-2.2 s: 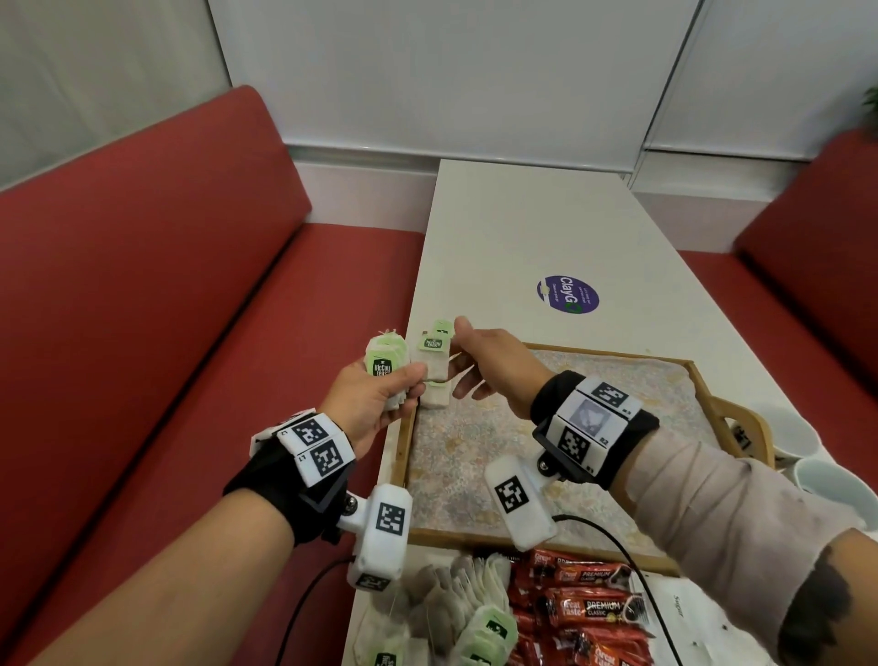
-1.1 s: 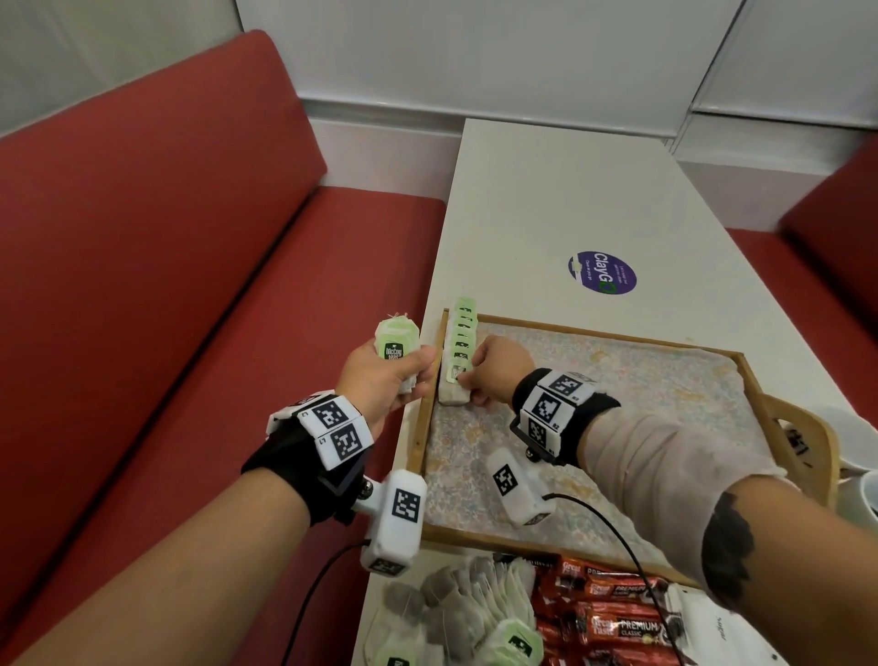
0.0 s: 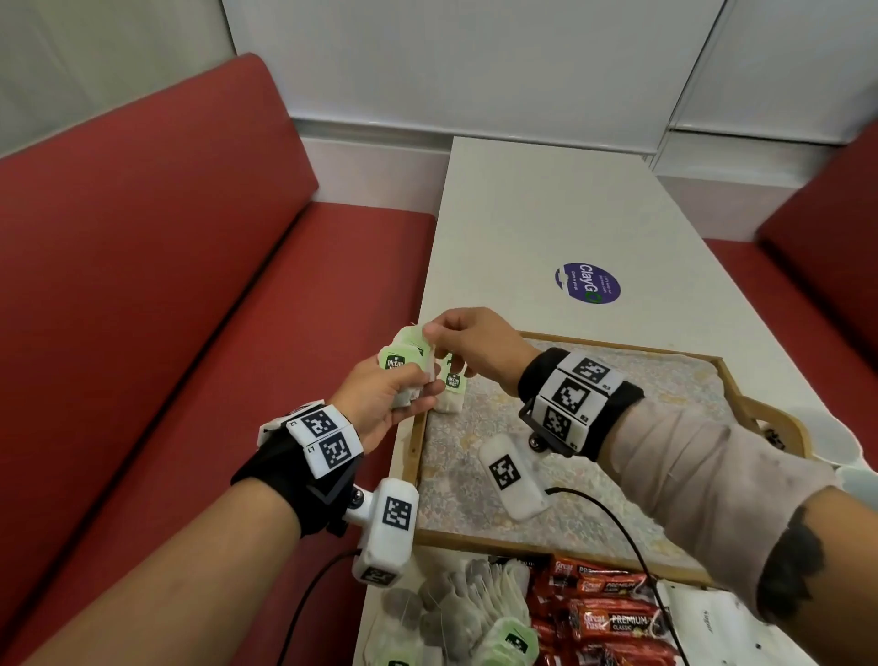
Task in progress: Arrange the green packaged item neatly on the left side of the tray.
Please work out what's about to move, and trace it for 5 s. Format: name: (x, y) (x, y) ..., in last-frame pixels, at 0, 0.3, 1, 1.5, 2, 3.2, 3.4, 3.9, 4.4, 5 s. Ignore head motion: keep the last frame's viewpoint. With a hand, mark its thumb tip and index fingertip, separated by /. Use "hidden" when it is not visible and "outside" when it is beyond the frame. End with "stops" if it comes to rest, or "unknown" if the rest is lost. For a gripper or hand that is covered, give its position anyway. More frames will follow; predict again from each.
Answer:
green-tagged tea bag: (418, 346) (432, 336) (448, 396) (448, 399) (441, 399) (452, 410) (452, 410) hidden hidden hidden
green-tagged tea bag: hidden hidden hidden hidden hidden (455, 344) (456, 382) (447, 410) (441, 412) (447, 418)
left hand: (431, 375)/(434, 358) (427, 377)/(432, 359) (415, 373)/(415, 356) (412, 375)/(414, 358) (416, 370)/(411, 356) (423, 379)/(422, 360) (419, 379)/(420, 361) (421, 377)/(419, 360) (420, 374)/(417, 361) (423, 381)/(425, 358)
right hand: (425, 325)/(426, 344) (444, 318)/(442, 334) (456, 394)/(463, 391) (458, 398)/(465, 396) (439, 400)/(440, 392) (476, 318)/(472, 334) (472, 357)/(470, 370) (461, 393)/(460, 399) (449, 435)/(451, 419) (428, 352)/(435, 363)

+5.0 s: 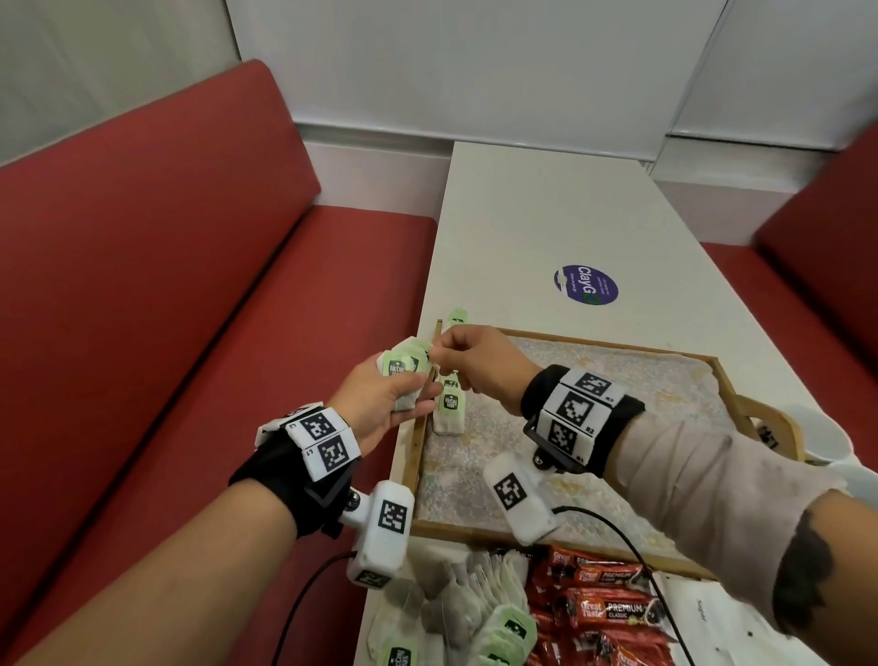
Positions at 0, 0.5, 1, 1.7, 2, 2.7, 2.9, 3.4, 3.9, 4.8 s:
stack of green-tagged tea bags: (403, 367) (395, 372) (394, 370) (393, 365) (393, 370) (387, 362) (390, 362) (395, 367) (387, 376) (380, 377)
green-tagged tea bag: (421, 357) (451, 342) (450, 399) (448, 354) (453, 351) (451, 371) (448, 374) (452, 368) (447, 425) (446, 419)
left hand: (425, 377)/(427, 356) (416, 375)/(423, 361) (417, 373)/(417, 361) (429, 367)/(419, 356) (426, 365)/(418, 358) (420, 362)/(407, 353) (420, 366)/(409, 354) (428, 374)/(414, 359) (418, 373)/(405, 364) (410, 372)/(397, 365)
right hand: (430, 349)/(437, 360) (472, 336)/(473, 338) (461, 407)/(464, 388) (450, 361)/(458, 342) (451, 363)/(464, 340) (430, 382)/(436, 357) (436, 358)/(432, 367) (446, 355)/(443, 361) (443, 436)/(449, 413) (440, 423)/(453, 394)

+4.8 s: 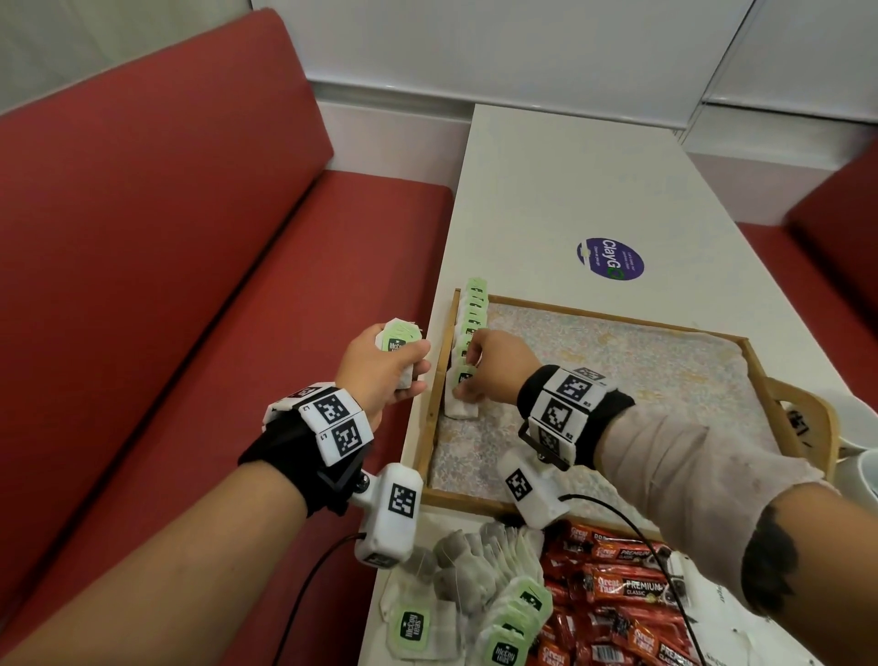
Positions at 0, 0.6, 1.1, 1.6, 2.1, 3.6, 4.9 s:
stack of green-tagged tea bags: (398, 343) (407, 354) (417, 336) (414, 349) (416, 350) hidden hidden
green-tagged tea bag: hidden hidden (433, 356) (473, 357) (461, 401) hidden hidden
left hand: (428, 339)/(415, 332) (409, 346)/(429, 338) (435, 351)/(434, 318) (410, 336)/(425, 335) (415, 336)/(424, 336) (436, 389)/(432, 357) (438, 443)/(410, 400)
right hand: (456, 394)/(471, 364) (456, 355)/(474, 347) (439, 358)/(452, 372) (481, 365)/(493, 376) (467, 413)/(478, 415) (472, 399)/(477, 404) (468, 405)/(485, 413)

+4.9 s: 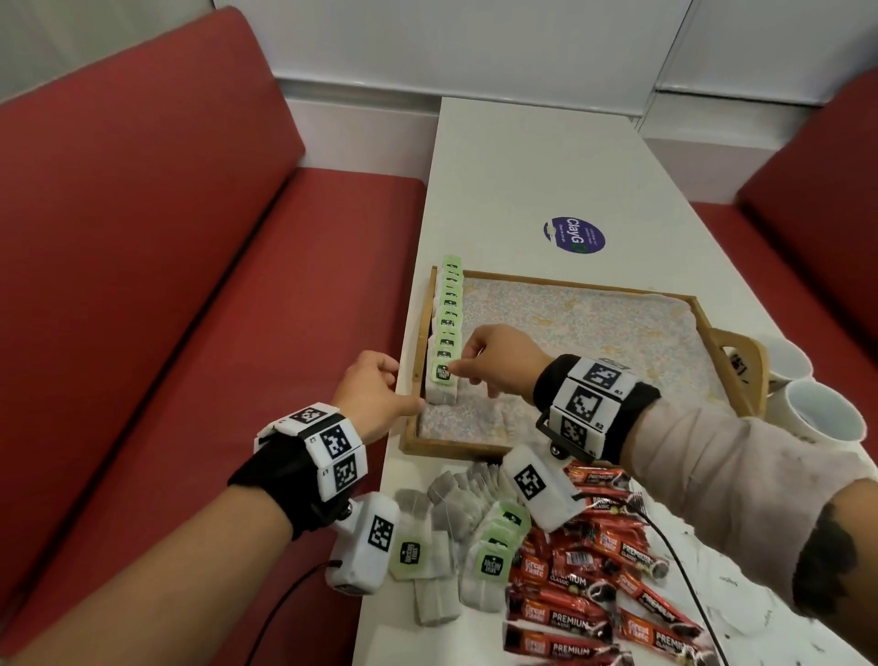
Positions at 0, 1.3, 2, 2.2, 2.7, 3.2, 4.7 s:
bunch of green-tagged tea bags: (494, 553) (487, 560) (493, 453) (482, 434) (447, 383) (400, 342) (400, 343)
green-tagged tea bag: hidden hidden hidden hidden (481, 408) (471, 373) (438, 396)
left hand: (424, 398)/(396, 364) (472, 607)/(468, 546) (516, 492)/(521, 442) (499, 460)/(510, 419) (480, 403)/(477, 376) (414, 343)/(416, 334) (412, 340)/(416, 338)
right hand: (449, 361)/(464, 366) (493, 569)/(525, 579) (488, 471)/(502, 457) (482, 441)/(510, 407) (480, 396)/(499, 395) (474, 364)/(488, 362) (440, 400)/(444, 395)

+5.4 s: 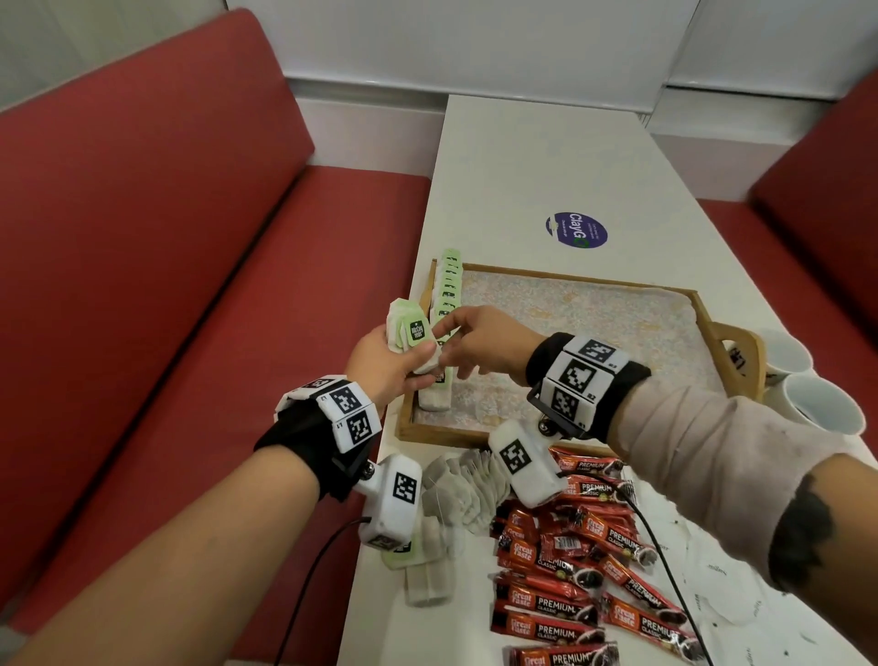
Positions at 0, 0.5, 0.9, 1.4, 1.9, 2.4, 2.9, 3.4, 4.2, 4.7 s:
bunch of green-tagged tea bags: (412, 335) (406, 336) (389, 333) (384, 334) (385, 333) (412, 306) (434, 279) (446, 244) (439, 251) (445, 260)
green-tagged tea bag: hidden (442, 348) (437, 391) (436, 397) (431, 398) (437, 396) (437, 396) hidden hidden hidden
green-tagged tea bag: hidden hidden hidden hidden hidden (432, 317) (478, 277) (485, 251) (477, 255) (477, 237)
left hand: (432, 342)/(429, 325) (426, 344)/(425, 332) (404, 336)/(405, 332) (401, 333)/(403, 333) (398, 331)/(404, 332) (439, 328)/(442, 310) (442, 278)/(451, 276) (451, 242)/(457, 245) (445, 245)/(449, 251) (448, 258)/(454, 254)
right hand: (441, 361)/(433, 341) (443, 341)/(451, 343) (444, 392)/(445, 384) (444, 400)/(452, 394) (425, 412)/(437, 396) (434, 313)/(447, 316) (487, 279)/(496, 285) (493, 258)/(500, 260) (484, 260)/(487, 266) (472, 218)/(465, 243)

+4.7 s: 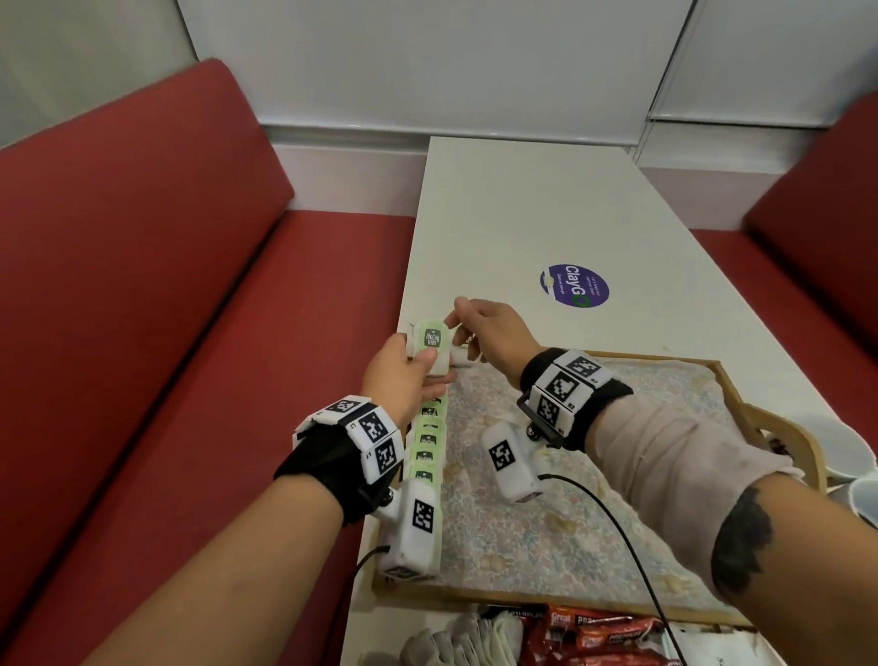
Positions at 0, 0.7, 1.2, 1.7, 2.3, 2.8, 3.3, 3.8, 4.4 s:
green-tagged tea bag: (432, 345) (468, 336) (463, 359) (458, 355) (461, 362) (461, 362) hidden hidden hidden
green-tagged tea bag: hidden hidden hidden hidden hidden (435, 346) (466, 353) (463, 365) (464, 366)
right hand: (456, 297)/(448, 327) (482, 320)/(484, 325) (475, 348)/(478, 346) (468, 343)/(474, 340) (468, 315)/(467, 329) (441, 338)/(455, 344) (471, 346)/(477, 348) (462, 360)/(478, 351) (453, 363)/(480, 349)

